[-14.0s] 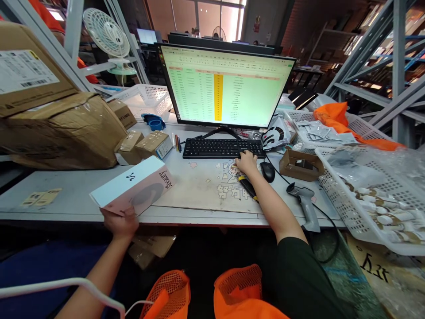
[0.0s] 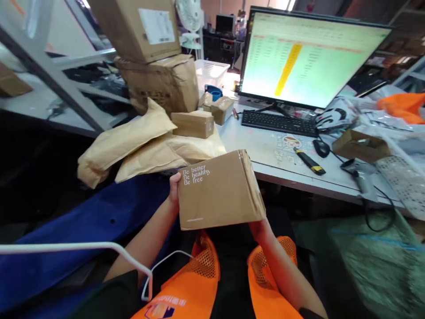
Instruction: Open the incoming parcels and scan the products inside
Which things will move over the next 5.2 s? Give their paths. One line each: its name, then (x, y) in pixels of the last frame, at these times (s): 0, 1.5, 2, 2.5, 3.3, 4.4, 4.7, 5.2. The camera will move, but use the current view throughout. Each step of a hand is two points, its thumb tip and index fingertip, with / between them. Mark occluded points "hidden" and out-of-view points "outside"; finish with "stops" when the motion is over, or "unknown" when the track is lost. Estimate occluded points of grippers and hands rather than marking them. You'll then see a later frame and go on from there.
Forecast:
small taped cardboard parcel: (220, 190) (256, 135) (256, 133) (268, 133) (269, 133) (258, 133) (260, 128) (250, 124)
grey handheld barcode scanner: (359, 176) (366, 176) (300, 163) (353, 173) (343, 196) (360, 174) (361, 169) (362, 171)
right hand: (258, 214)/(241, 196) (348, 177)/(352, 178) (292, 180)/(287, 167) (333, 180)/(333, 177) (324, 200)/(326, 194) (359, 169)/(360, 173) (356, 161)/(359, 164) (293, 128)/(297, 124)

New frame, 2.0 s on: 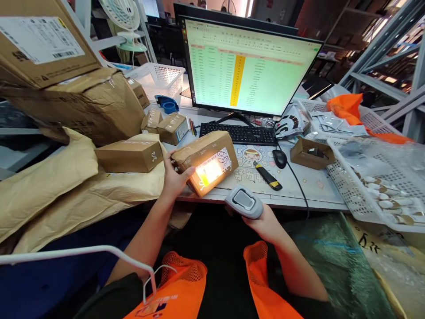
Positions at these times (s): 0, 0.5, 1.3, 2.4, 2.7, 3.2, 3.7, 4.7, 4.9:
small taped cardboard parcel: (206, 162) (218, 162) (218, 161) (207, 163) (206, 160) (193, 158) (191, 157) (194, 159) (195, 160)
grey handheld barcode scanner: (244, 203) (300, 196) (291, 224) (312, 188) (311, 182) stops
black and yellow utility knife: (268, 176) (268, 176) (268, 176) (268, 176) (268, 176) (268, 176) (262, 169) (229, 182) (241, 172)
left hand: (194, 169)/(175, 152) (214, 184)/(195, 162) (216, 183)/(197, 161) (184, 169)/(186, 146) (205, 169)/(206, 154) (211, 176)/(215, 161) stops
right hand: (242, 218)/(239, 199) (285, 204)/(288, 195) (277, 230)/(280, 219) (310, 182)/(312, 184) (307, 174)/(311, 175) (250, 144)/(255, 139) (258, 168)/(264, 166) (233, 190)/(231, 175) (242, 178)/(241, 165)

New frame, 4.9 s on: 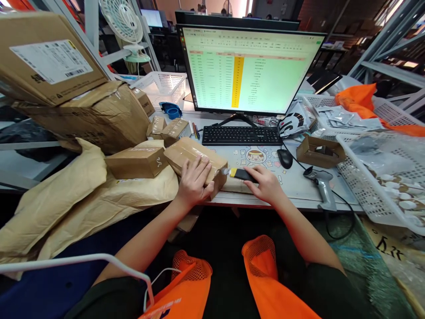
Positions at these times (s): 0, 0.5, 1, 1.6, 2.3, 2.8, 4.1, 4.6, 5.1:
small taped cardboard parcel: (196, 164) (194, 176) (209, 171) (208, 166) (207, 168) (220, 172) (202, 162) (209, 177) (212, 169)
black and yellow utility knife: (243, 175) (275, 185) (273, 195) (251, 186) (274, 174) (252, 175) hidden hidden (263, 190)
left hand: (212, 180)/(214, 165) (169, 195)/(174, 186) (177, 160)/(184, 157) (222, 180)/(217, 170) (209, 186)/(209, 167) (242, 186)/(233, 170) (219, 178)/(217, 164) (235, 170)/(230, 167) (226, 194)/(220, 186)
right hand: (244, 180)/(243, 167) (274, 188)/(275, 180) (272, 201)/(271, 189) (252, 193)/(249, 179) (272, 178)/(270, 167) (258, 179)/(256, 170) (225, 168)/(219, 167) (245, 151)/(241, 160) (246, 149)/(240, 154)

